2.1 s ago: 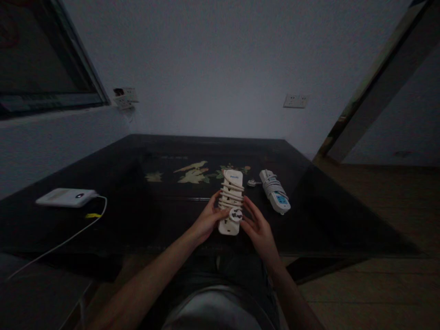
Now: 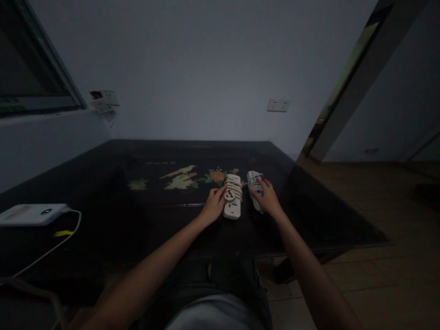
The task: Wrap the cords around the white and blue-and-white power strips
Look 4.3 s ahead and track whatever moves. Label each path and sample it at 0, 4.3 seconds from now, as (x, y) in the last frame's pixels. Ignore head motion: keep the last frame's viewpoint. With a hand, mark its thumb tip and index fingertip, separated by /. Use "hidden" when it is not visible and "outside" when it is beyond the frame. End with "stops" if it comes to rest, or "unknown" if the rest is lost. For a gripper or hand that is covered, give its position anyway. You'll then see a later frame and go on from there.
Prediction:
right hand: (253, 190)/(257, 179) (182, 196)/(189, 178)

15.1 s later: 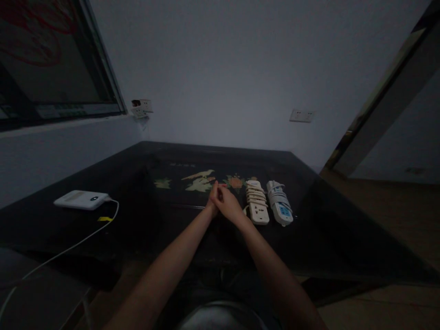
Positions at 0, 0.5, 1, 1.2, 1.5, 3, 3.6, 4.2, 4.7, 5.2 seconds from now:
white power strip: (256, 202) (255, 200) (254, 200) (253, 200) (253, 199) (253, 186) (244, 181) (225, 166) (231, 184) (223, 179)
left hand: (221, 181)/(228, 184) (235, 193)/(237, 195) (241, 201)/(244, 201) (241, 201)/(244, 201) (241, 204)/(244, 204) (253, 207)/(247, 201) (245, 199)/(241, 186) (220, 179)/(220, 172) (222, 189)/(225, 187) (207, 182)/(214, 183)
right hand: (211, 197)/(213, 187) (251, 194)/(259, 180) (246, 203)/(258, 183) (247, 202)/(257, 184) (247, 202)/(255, 184) (247, 188)/(260, 174) (246, 186)/(258, 169) (223, 211)/(221, 204) (254, 181)/(253, 183) (257, 183)/(259, 183)

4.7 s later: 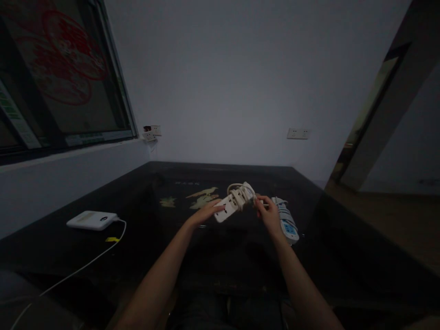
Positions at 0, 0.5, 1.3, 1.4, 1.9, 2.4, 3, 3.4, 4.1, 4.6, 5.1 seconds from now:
white power strip: (234, 202) (226, 197) (236, 216) (239, 226) (228, 192) (211, 186) (236, 228) (235, 204) (229, 198) (238, 217) (238, 209)
left hand: (225, 207)/(229, 205) (211, 200)/(217, 201) (225, 214)/(227, 218) (227, 222)/(230, 226) (213, 197)/(220, 196) (207, 192)/(210, 192) (226, 224)/(229, 225) (215, 207)/(226, 207) (221, 201)/(224, 203) (226, 218)/(232, 220) (216, 213)/(228, 212)
right hand: (255, 199)/(255, 200) (259, 200)/(261, 200) (271, 197)/(274, 193) (269, 198)/(273, 192) (261, 200)/(265, 196) (269, 197)/(273, 192) (280, 197)/(287, 193) (262, 199)/(266, 194) (260, 201)/(258, 199) (278, 194)/(278, 196) unknown

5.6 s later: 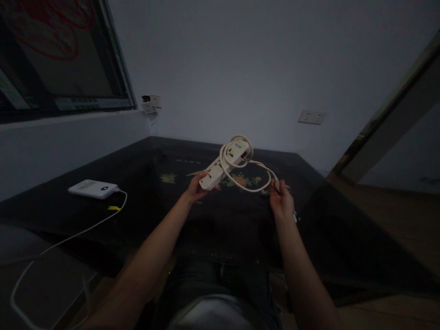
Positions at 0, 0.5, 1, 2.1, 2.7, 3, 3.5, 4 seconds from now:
white power strip: (225, 163) (231, 189) (216, 158) (231, 191) (213, 156) (205, 161) (229, 184) (233, 190)
left hand: (208, 173)/(217, 170) (213, 188)/(224, 186) (201, 168)/(208, 165) unknown
right hand: (281, 180)/(281, 184) (298, 181)/(295, 185) (280, 180)/(282, 183) (301, 177)/(296, 180) (290, 179)/(289, 184) (306, 179)/(303, 181) (338, 178)/(332, 178) (335, 127)/(328, 127)

